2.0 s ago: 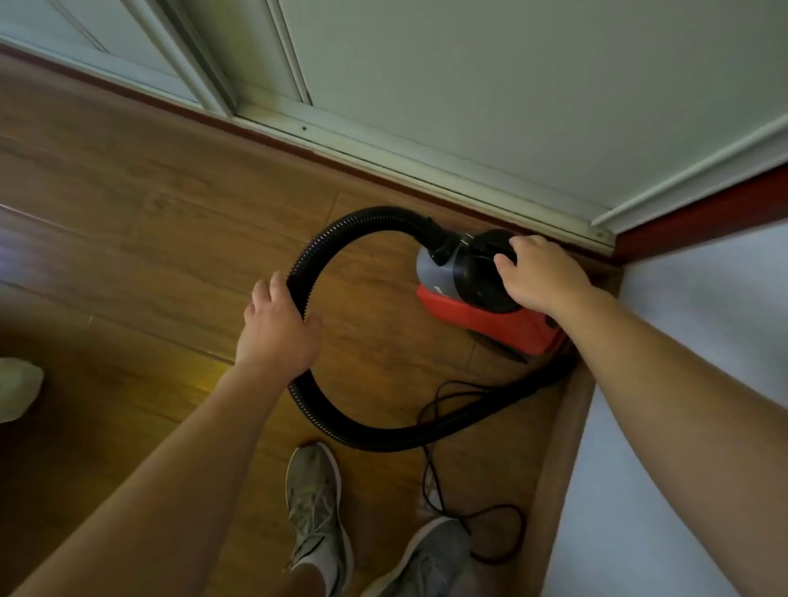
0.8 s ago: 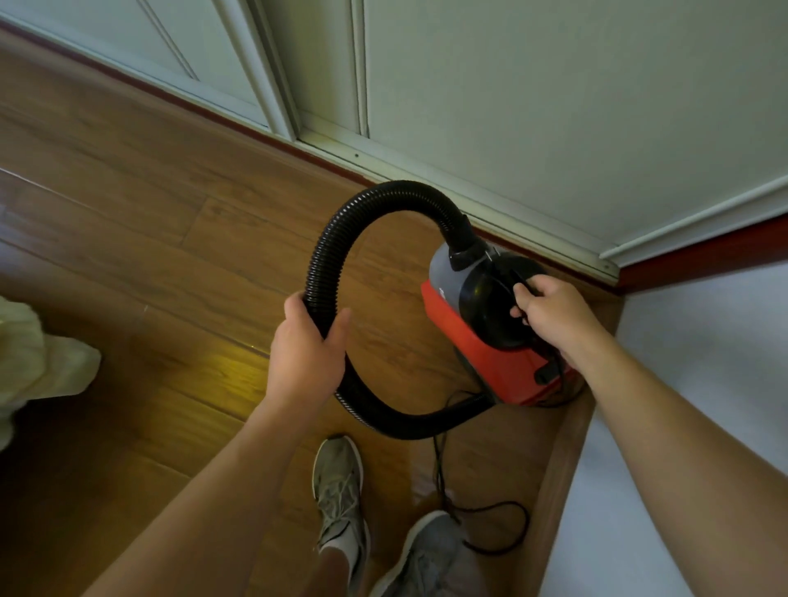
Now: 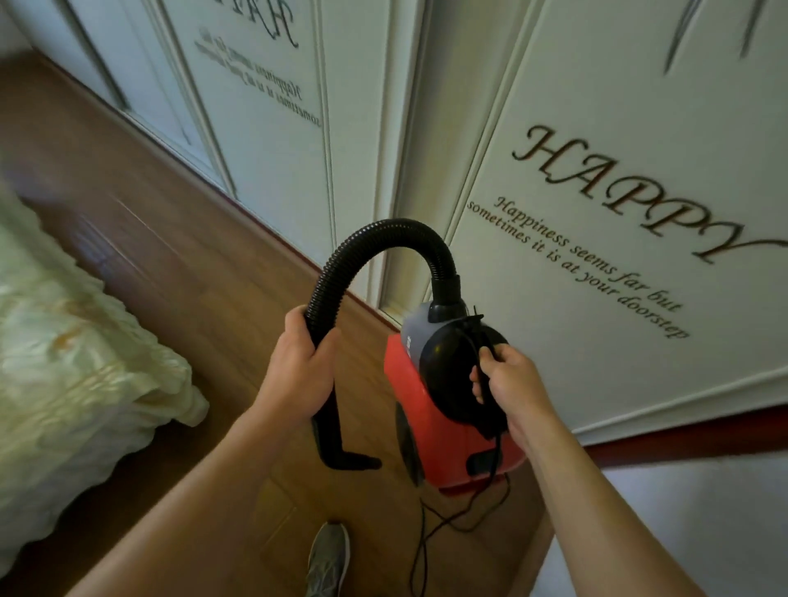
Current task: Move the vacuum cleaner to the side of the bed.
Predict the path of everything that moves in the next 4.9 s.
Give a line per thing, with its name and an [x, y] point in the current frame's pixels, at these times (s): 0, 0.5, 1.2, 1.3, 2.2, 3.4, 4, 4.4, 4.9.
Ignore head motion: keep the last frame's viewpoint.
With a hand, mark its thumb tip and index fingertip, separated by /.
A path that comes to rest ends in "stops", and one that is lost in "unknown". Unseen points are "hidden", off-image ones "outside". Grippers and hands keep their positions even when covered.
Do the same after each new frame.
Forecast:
red and black vacuum cleaner: [451, 396] [382, 294] outside outside outside outside outside outside outside
black ribbed vacuum hose: [318, 330] [17, 145] outside outside outside outside outside outside outside
black power plug with cord: [475, 330] [423, 149] outside outside outside outside outside outside outside
left hand: [335, 327]/[324, 309] [120, 168]/[94, 132] outside outside outside outside outside outside outside
right hand: [482, 350]/[469, 363] [442, 195]/[414, 222] outside outside outside outside outside outside outside

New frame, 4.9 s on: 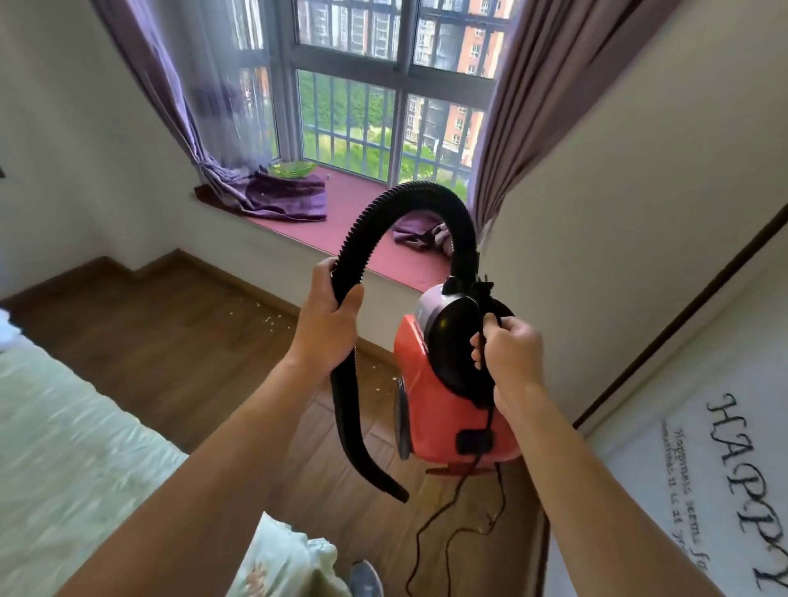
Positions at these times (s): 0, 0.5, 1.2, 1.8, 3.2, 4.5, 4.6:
red and black vacuum cleaner: [453, 375] [384, 266] [289, 192] [190, 167] [13, 114] outside outside
black ribbed vacuum hose: [343, 288] [291, 214] [202, 165] [92, 141] outside outside outside
black power plug with cord: [484, 293] [393, 206] [277, 146] [173, 124] outside outside outside
left hand: [355, 284]/[348, 263] [302, 211]/[294, 199] [213, 157]/[195, 155] [101, 134]/[87, 135] outside outside outside
right hand: [489, 317]/[478, 333] [399, 221]/[394, 228] [285, 157]/[284, 164] [185, 135]/[187, 139] outside outside outside

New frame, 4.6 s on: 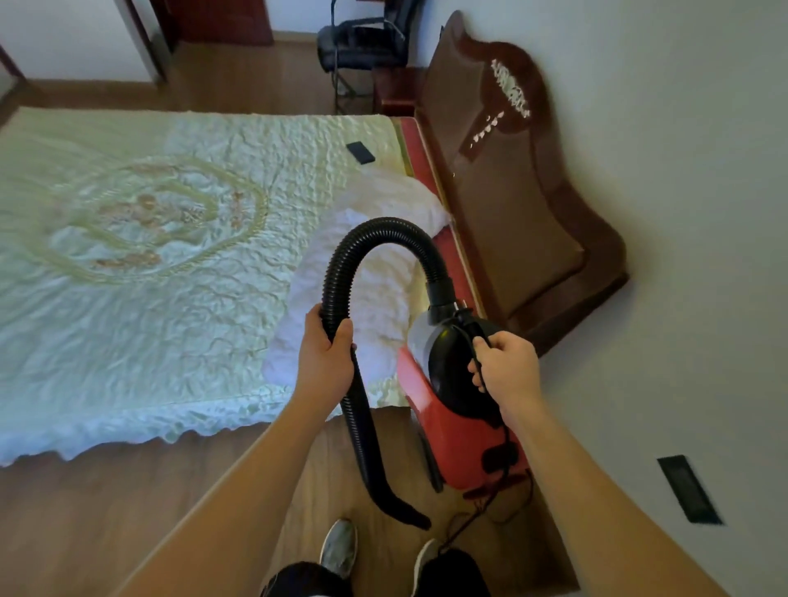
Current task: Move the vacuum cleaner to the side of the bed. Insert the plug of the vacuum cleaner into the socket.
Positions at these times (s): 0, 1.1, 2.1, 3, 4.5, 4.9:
red and black vacuum cleaner: [461, 399] [415, 439] [398, 449] [393, 458] [399, 449] [399, 449]
black ribbed vacuum hose: [334, 322] [322, 450] [319, 477] [325, 473] [330, 489] [338, 476]
black power plug with cord: [467, 320] [372, 407] [362, 440] [370, 439] [373, 430] [392, 408]
left hand: [343, 317]/[339, 306] [320, 456]/[317, 459] [314, 479]/[314, 485] [320, 475]/[315, 477] [331, 489]/[303, 490] [342, 482]/[312, 470]
right hand: [479, 340]/[475, 358] [383, 411]/[394, 418] [369, 440]/[375, 444] [379, 441]/[381, 446] [379, 431]/[376, 427] [397, 415]/[395, 410]

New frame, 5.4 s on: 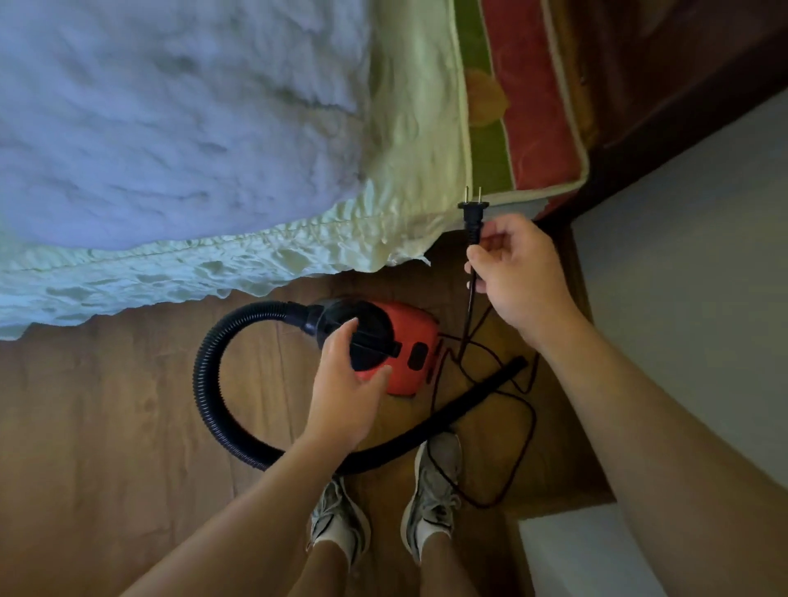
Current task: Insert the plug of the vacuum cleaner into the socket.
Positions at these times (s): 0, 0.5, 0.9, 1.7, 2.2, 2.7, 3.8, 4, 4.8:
black power plug with cord: [473, 213] [670, 212] outside outside outside outside outside outside outside
left hand: [388, 362]/[356, 314] [541, 355]/[541, 342] [621, 348]/[636, 347] [701, 456]/[693, 463] outside outside outside outside outside
right hand: [469, 247]/[470, 236] [631, 245]/[646, 228] [787, 243]/outside outside outside outside outside outside outside

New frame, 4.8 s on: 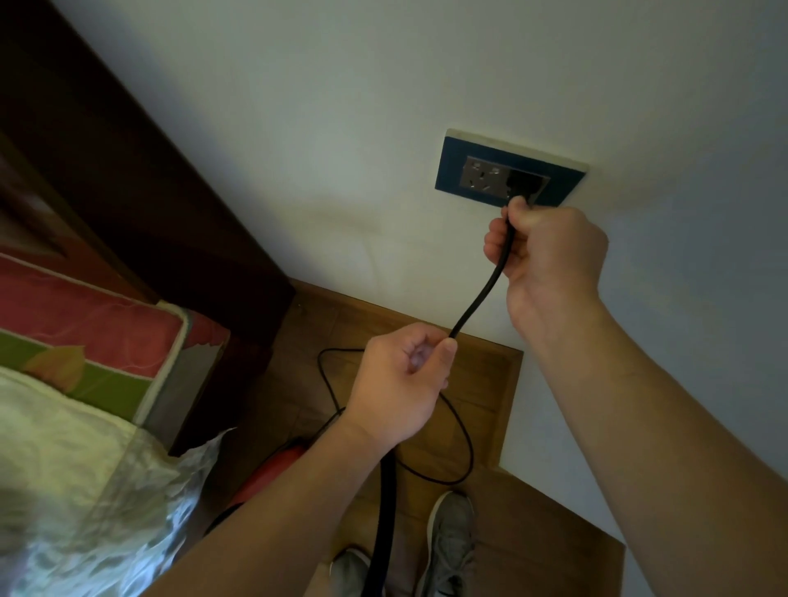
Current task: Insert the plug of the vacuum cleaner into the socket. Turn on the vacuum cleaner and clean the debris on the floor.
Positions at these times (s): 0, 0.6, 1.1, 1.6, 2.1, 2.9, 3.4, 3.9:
left hand: [448, 342]/[457, 351] [447, 358]/[456, 355] [444, 377]/[444, 344] [421, 379]/[401, 323] [212, 340]/[211, 277] unknown
right hand: [507, 206]/[499, 208] [512, 203]/[500, 218] [516, 198]/[501, 221] [493, 234]/[509, 198] [397, 171]/[421, 103] unknown

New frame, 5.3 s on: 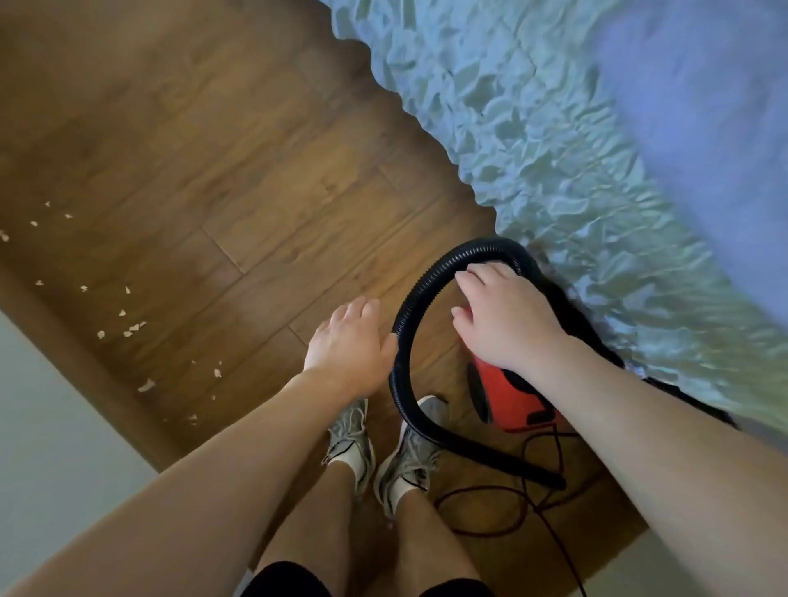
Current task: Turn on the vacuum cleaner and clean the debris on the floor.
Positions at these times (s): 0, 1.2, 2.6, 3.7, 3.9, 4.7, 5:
black ribbed vacuum hose: [401, 351] [402, 295] [393, 234] [361, 215] [348, 215] [302, 241] [302, 282]
left hand: [393, 325]/[374, 295] [413, 300]/[398, 278] [372, 286]/[360, 257] [324, 245]/[313, 213] [296, 239]/[271, 207] [163, 233]/[186, 255] [150, 240]/[165, 256]
right hand: [453, 303]/[458, 270] [430, 274]/[418, 251] [410, 217]/[397, 187] [343, 220]/[333, 187] [322, 220]/[319, 192] [256, 257]/[275, 246] [258, 305]/[278, 292]

